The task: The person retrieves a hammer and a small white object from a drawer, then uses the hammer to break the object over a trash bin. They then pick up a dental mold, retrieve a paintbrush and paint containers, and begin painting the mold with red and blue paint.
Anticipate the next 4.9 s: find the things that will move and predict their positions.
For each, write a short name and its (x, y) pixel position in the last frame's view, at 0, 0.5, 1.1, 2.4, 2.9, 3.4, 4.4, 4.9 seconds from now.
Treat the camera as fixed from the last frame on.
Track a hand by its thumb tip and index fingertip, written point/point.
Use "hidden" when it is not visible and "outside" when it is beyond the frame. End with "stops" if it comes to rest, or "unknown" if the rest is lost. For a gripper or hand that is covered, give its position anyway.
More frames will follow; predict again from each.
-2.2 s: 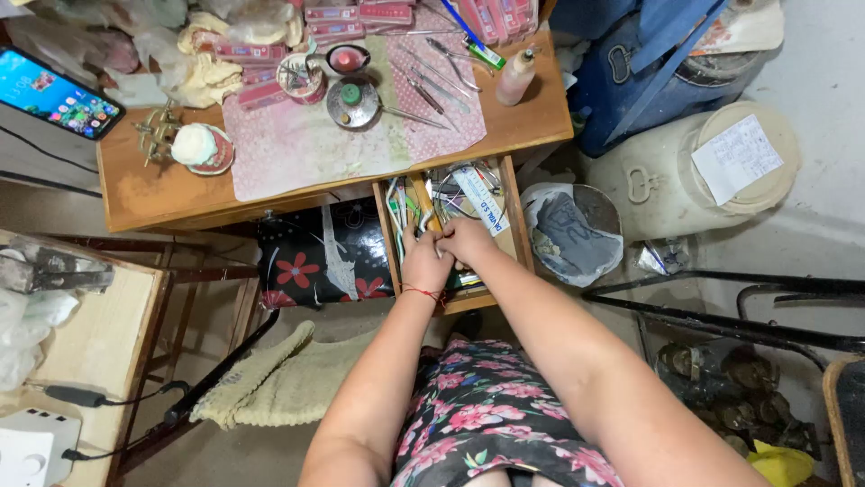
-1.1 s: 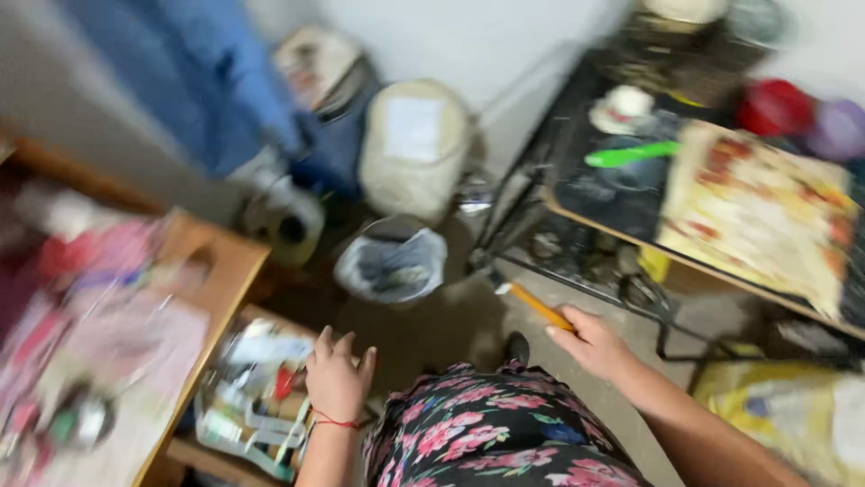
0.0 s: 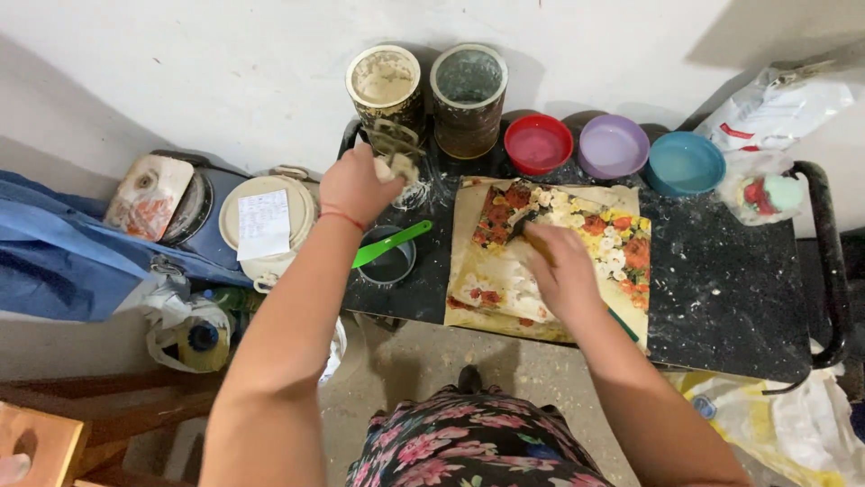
hammer with wooden handle and green grip: (557, 265) (581, 285) (581, 285) (255, 352) (149, 327) (153, 298) (383, 305) (659, 390)
T-shaped metal dental articulator half: (392, 138) (497, 253) (477, 265) (218, 360) (192, 362) (194, 359) (367, 375) (583, 423)
metal dental articulator frame with ring base: (396, 152) (510, 260) (523, 270) stops
pink upper denture on plaster cast: (389, 168) (490, 279) (462, 294) (194, 383) (173, 373) (120, 370) (231, 284) (525, 151)
pink lower denture on plaster cast: (401, 176) (518, 295) (537, 300) stops
left hand: (403, 185)/(369, 170) (520, 287)/(468, 292) (461, 274)/(469, 298) (208, 393)/(185, 377) (183, 391)/(162, 372) (115, 364)/(134, 346) (226, 288)/(230, 264) (517, 137)/(514, 143)
right hand: (526, 254)/(525, 230) (535, 250)/(525, 243) (545, 250)/(533, 249) (311, 370)/(321, 362) (214, 361)/(219, 362) (187, 341)/(195, 330) (370, 357)/(384, 350) (597, 418)/(611, 418)

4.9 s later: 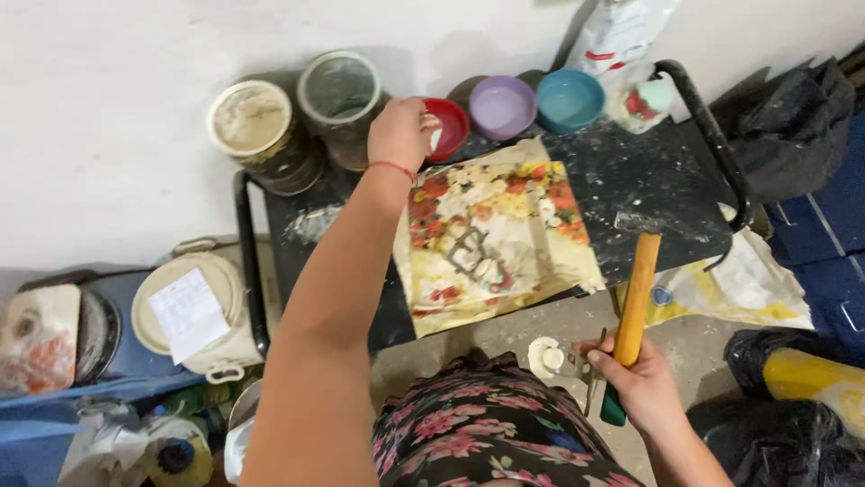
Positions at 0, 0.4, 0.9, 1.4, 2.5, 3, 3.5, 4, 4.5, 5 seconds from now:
hammer with wooden handle and green grip: (635, 308) (659, 304) (657, 302) (395, 295) (234, 466) (203, 434) (318, 374) (511, 177) (469, 170) (235, 373)
T-shaped metal dental articulator half: (584, 365) (607, 364) (606, 354) (382, 378) (245, 454) (253, 459) (241, 451) (427, 273) (434, 261) (434, 261)
metal dental articulator frame with ring base: (469, 252) (469, 252) (469, 252) (469, 252) (469, 252) (469, 252) (469, 252) (469, 252) (452, 244) (256, 431)
pink upper denture on plaster cast: (430, 135) (466, 126) (506, 116) (505, 112) (505, 112) (505, 112) (505, 112) (505, 112) (505, 112) hidden
pink lower denture on plaster cast: (496, 279) (496, 279) (496, 279) (496, 279) (496, 279) (496, 279) (496, 279) (496, 279) (449, 282) (248, 471)
left hand: (416, 125)/(416, 132) (445, 90)/(451, 91) (503, 108)/(495, 105) (403, 436)/(389, 378) (229, 464)/(216, 445) (239, 466)/(232, 454) (216, 451)/(228, 456) (420, 286)/(408, 264) (461, 327)/(412, 278) (300, 483)/(215, 447)
right hand: (594, 355)/(605, 349) (619, 350)/(631, 344) (618, 346)/(630, 342) (388, 368)/(396, 357) (249, 479)/(271, 460) (221, 454)/(237, 453) (332, 406)/(340, 401) (505, 237)/(507, 211) (465, 248)/(471, 235) (256, 460)/(262, 451)

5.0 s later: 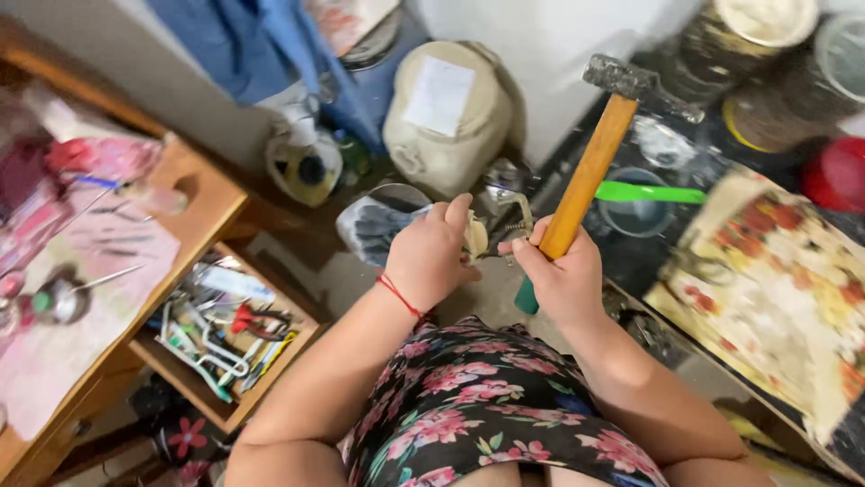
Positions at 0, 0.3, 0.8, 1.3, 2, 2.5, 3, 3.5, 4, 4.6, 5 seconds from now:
hammer with wooden handle and green grip: (589, 173) (470, 150) (464, 202) (458, 202) (472, 210) (478, 216) (489, 181) (434, 133) (414, 127) (408, 142) (475, 153)
metal dental articulator frame with ring base: (506, 222) (417, 202) (396, 187) (411, 188) (413, 194) (414, 193) (412, 193) (390, 184) (375, 180) (376, 189) (428, 191)
pink lower denture on plaster cast: (468, 238) (397, 218) (375, 197) (393, 202) (396, 200) (398, 202) (397, 204) (384, 201) (376, 219) (384, 232) (351, 201)
left hand: (474, 284)/(466, 199) (388, 241)/(379, 201) (366, 214)/(357, 178) (384, 218)/(379, 184) (387, 213)/(382, 182) (388, 214)/(383, 180) (388, 223)/(385, 183) (387, 235)/(384, 173) (373, 242)/(379, 194) (382, 259)/(383, 205) (373, 223)/(351, 183)
right hand: (513, 241)/(527, 240) (441, 205)/(451, 203) (473, 239)/(486, 239) (460, 242)/(483, 252) (486, 240)/(502, 245) (486, 248)/(507, 254) (483, 212)/(487, 236) (411, 193)/(424, 181) (400, 184)/(407, 176) (396, 187)/(402, 182) (451, 207)/(458, 200)

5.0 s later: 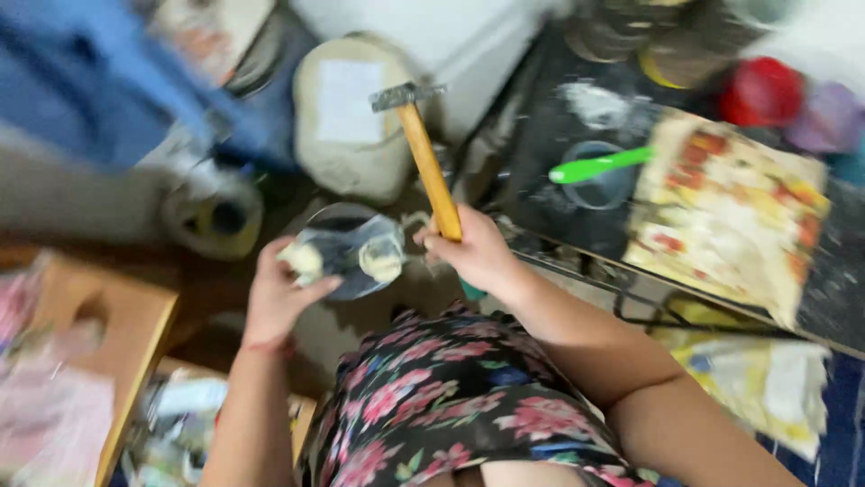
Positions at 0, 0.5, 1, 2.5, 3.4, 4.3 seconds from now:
hammer with wooden handle and green grip: (430, 176) (752, 287) hidden (379, 288) (395, 249) (389, 269)
metal dental articulator frame with ring base: (409, 246) (728, 249) (717, 234) stops
pink lower denture on plaster cast: (303, 260) (362, 244) (364, 278) (322, 262) (277, 306) (275, 294)
left hand: (341, 280)/(297, 243) (376, 258)/(368, 227) (333, 292)/(392, 234) (343, 281)/(310, 248) (296, 336)/(307, 262) (246, 286)/(254, 281)
right hand: (425, 240)/(428, 230) (741, 240)/(746, 236) (724, 231)/(721, 224) (424, 298)/(433, 289) (446, 272)/(440, 278) (441, 284)/(435, 295)

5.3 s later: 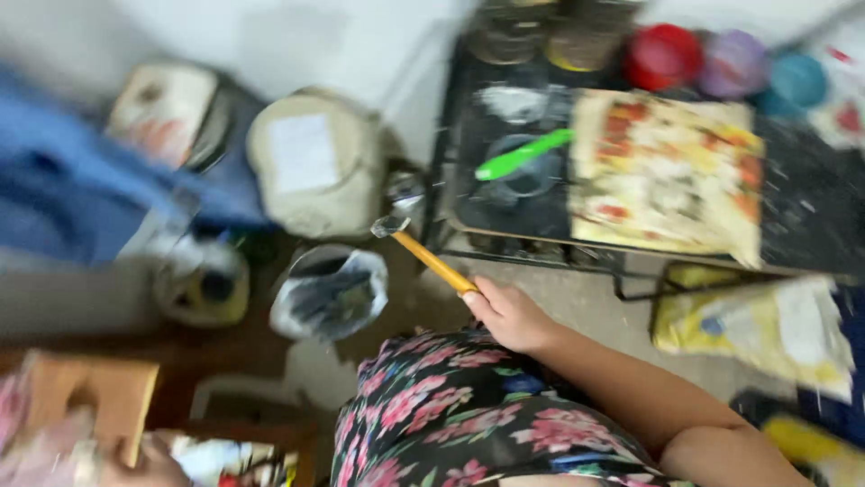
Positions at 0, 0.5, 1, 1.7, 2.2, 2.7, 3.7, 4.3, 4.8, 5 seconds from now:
hammer with wooden handle and green grip: (434, 264) (754, 203) (724, 175) (738, 189) stops
T-shaped metal dental articulator half: (595, 191) (595, 191) (595, 191) (595, 191) (595, 191) (595, 191) (595, 191) (818, 200) outside outside
metal dental articulator frame with ring base: (679, 200) (679, 200) (677, 199) (406, 295) (348, 290) (343, 290) (671, 288) (854, 365) (858, 422) outside
left hand: (142, 435)/(115, 432) (592, 239)/(590, 226) (663, 210)/(648, 193) (376, 288)/(384, 294) (293, 282)/(309, 297) (319, 282)/(322, 289) (586, 226)/(594, 209) (851, 213)/(849, 178) outside outside
right hand: (466, 295)/(473, 304) (762, 238)/(759, 236) (737, 200)/(760, 186) (411, 284)/(413, 271) (348, 283)/(353, 275) (323, 283)/(332, 269) (660, 309)/(665, 292) outside outside outside

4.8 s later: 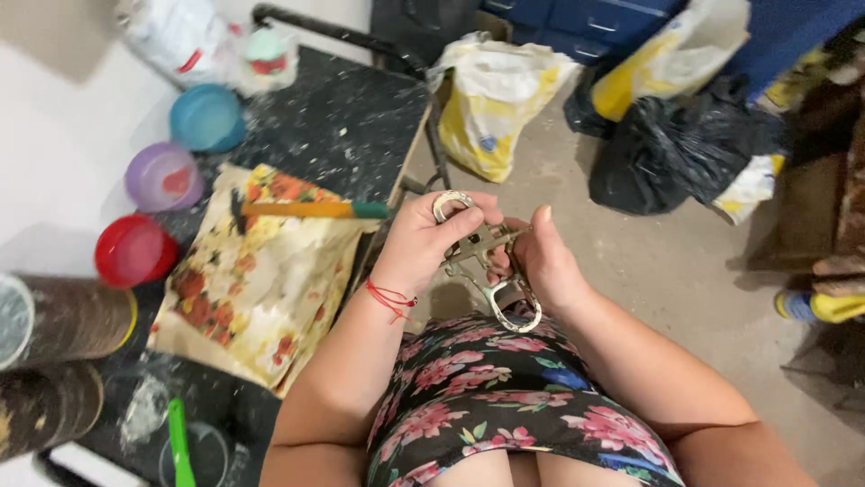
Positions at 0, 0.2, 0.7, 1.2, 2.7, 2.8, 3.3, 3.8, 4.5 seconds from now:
hammer with wooden handle and green grip: (307, 210) (307, 210) (307, 210) (307, 210) (307, 210) (307, 210) (307, 210) (307, 210) (292, 169)
T-shaped metal dental articulator half: (465, 230) (536, 213) (722, 78) (672, 24) (494, 33) (489, 35) hidden hidden hidden
metal dental articulator frame with ring base: (500, 288) (555, 267) (710, 155) (677, 63) (495, 40) (491, 41) hidden hidden hidden
left hand: (487, 214)/(493, 201) (560, 192)/(569, 187) (740, 65)/(748, 63) (679, 69)/(694, 13) (557, 41)/(539, 44) (563, 48)/(542, 48) (601, 152)/(578, 159) (669, 298)/(638, 309) (488, 430)/(463, 441)
right hand: (548, 210)/(484, 246) (611, 200)/(536, 217) (756, 90)/(692, 127) (699, 6)/(671, 35) (507, 34)/(499, 28) (513, 38)/(504, 36) (579, 68)/(584, 69) (518, 166)/(513, 162) (339, 185)/(323, 169)

